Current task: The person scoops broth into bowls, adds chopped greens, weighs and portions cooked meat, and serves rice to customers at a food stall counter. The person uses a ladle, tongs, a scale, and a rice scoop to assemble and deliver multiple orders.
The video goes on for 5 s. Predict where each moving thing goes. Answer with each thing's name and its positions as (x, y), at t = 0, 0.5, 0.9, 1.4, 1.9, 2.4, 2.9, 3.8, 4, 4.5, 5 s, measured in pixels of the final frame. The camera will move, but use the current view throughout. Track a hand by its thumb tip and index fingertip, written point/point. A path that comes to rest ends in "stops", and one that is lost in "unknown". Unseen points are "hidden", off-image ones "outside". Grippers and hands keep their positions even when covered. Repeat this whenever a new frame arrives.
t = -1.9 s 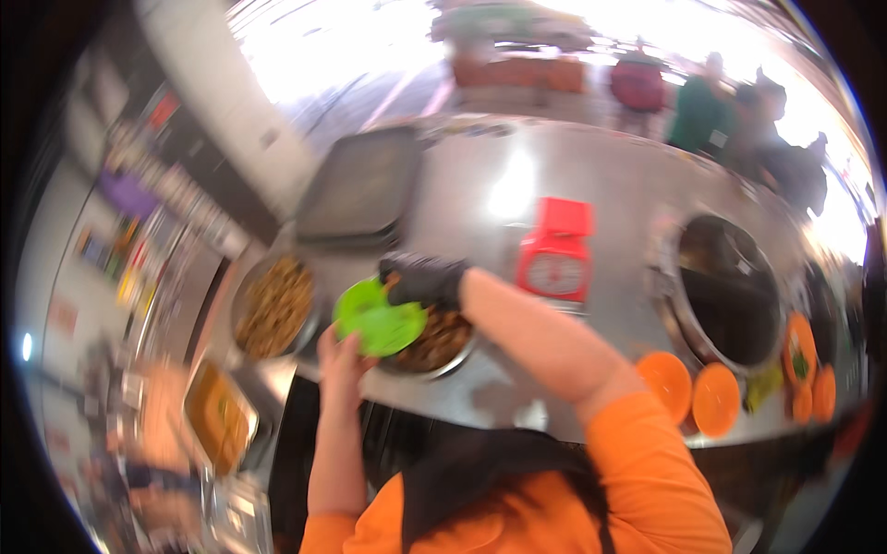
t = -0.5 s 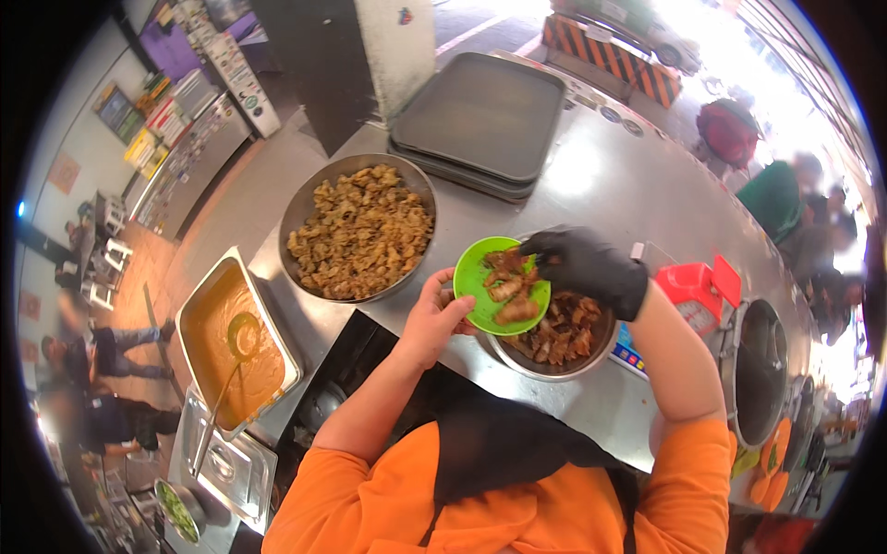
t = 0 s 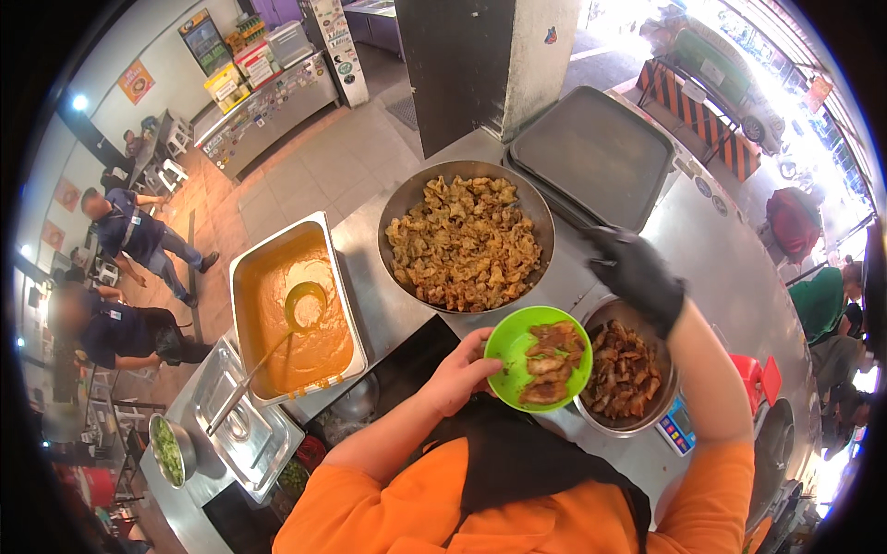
green plastic bowl: (538, 359) (501, 336) (495, 300) (782, 354) (768, 361) (776, 353) (770, 364) (777, 374) stops
portion of browned meat: (550, 361) (504, 343) (513, 310) (795, 380) (781, 384) (788, 377) (782, 386) (788, 397) stops
left hand: (502, 360)/(500, 331) (461, 348)/(454, 316) (464, 317)/(470, 267) (775, 336)/(771, 326) (768, 348)/(762, 338) (769, 345)/(766, 332) (775, 349)/(760, 338) (822, 330)/(829, 318) (828, 341)/(835, 325) (687, 296)/(699, 276) (705, 334)/(703, 303)
right hand: (594, 269)/(586, 238) (518, 249)/(508, 235) (518, 230)/(504, 213) (607, 354)/(599, 330) (617, 373)/(612, 356) (628, 365)/(621, 357) (626, 352)/(616, 346) (653, 438)/(651, 417) (647, 401)/(650, 374) (766, 400)/(762, 374) (766, 389)/(761, 372)

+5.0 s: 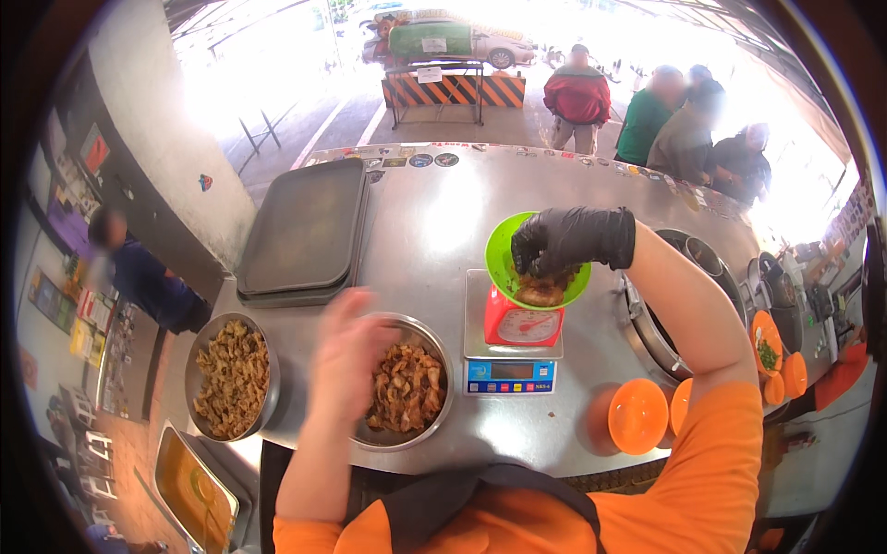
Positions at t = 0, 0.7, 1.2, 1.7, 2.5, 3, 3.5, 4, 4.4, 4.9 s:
green plastic bowl: (536, 260) (541, 241) (540, 248) (534, 248) (541, 249) stops
portion of browned meat: (542, 285) (547, 260) (541, 268) (537, 265) (542, 251) stops
single strip of browned meat: hidden hidden hidden hidden (550, 211) (307, 377) hidden hidden hidden hidden
left hand: (366, 324)/(364, 296) (499, 239)/(496, 218) (499, 249)/(494, 229) (492, 248)/(489, 228) (466, 212)/(448, 202) (264, 477)/(234, 451) (253, 442)/(229, 445) (256, 433)/(234, 436) (237, 451)/(212, 445) (237, 442)/(224, 434)
right hand: (539, 281)/(523, 272) (546, 259)/(527, 245) (540, 281)/(519, 272) (551, 282)/(525, 267) (558, 204)/(540, 195) (307, 373)/(293, 363) (213, 406)/(201, 386) (219, 403)/(221, 396) (218, 362)/(223, 362) (230, 353)/(233, 354)

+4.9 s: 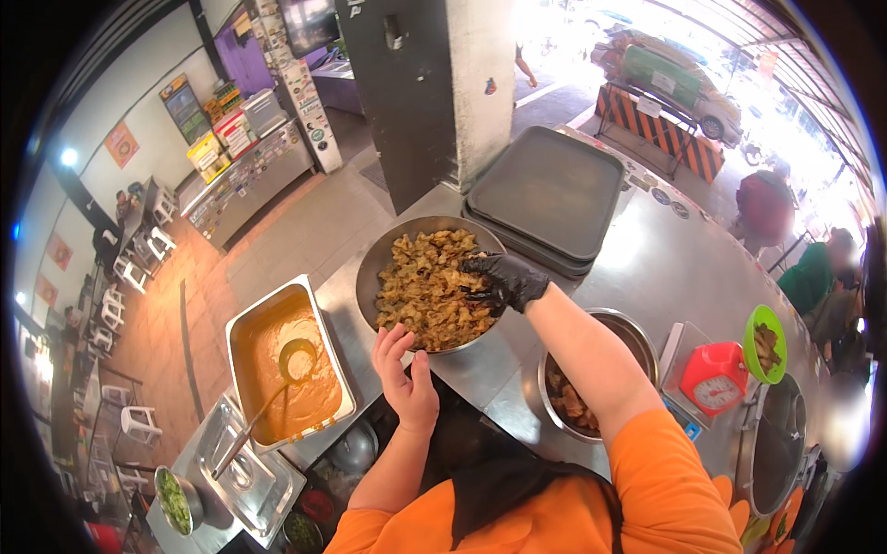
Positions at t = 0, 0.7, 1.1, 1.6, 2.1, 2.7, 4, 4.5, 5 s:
green plastic bowl: (765, 345) (762, 339) (784, 379) (726, 491) (757, 405) (510, 352) (638, 335) (762, 343) (757, 343)
portion of browned meat: (766, 348) (761, 343) (779, 383) (746, 452) (713, 500) stops
handful of pale fried meat: (473, 281) (746, 318) (771, 343) hidden hidden hidden hidden hidden hidden
portion of browned meat: hidden hidden hidden hidden hidden (578, 356) (632, 337) (758, 347) (752, 348)
left hand: (421, 353)/(411, 337) (747, 318)/(738, 306) (759, 369)/(752, 327) (702, 495)/(727, 491) (697, 433)/(724, 367) (479, 391)/(443, 344) (595, 352)/(583, 303) (748, 334)/(740, 309) (747, 329)/(731, 307)
right hand: (460, 261)/(454, 261) (779, 342)/(794, 328) (773, 403)/(786, 377) (711, 521)/(724, 511) (733, 498)/(739, 485) (552, 392)/(544, 370) (647, 369)/(651, 336) (781, 354)/(780, 337) (785, 351)/(788, 341)

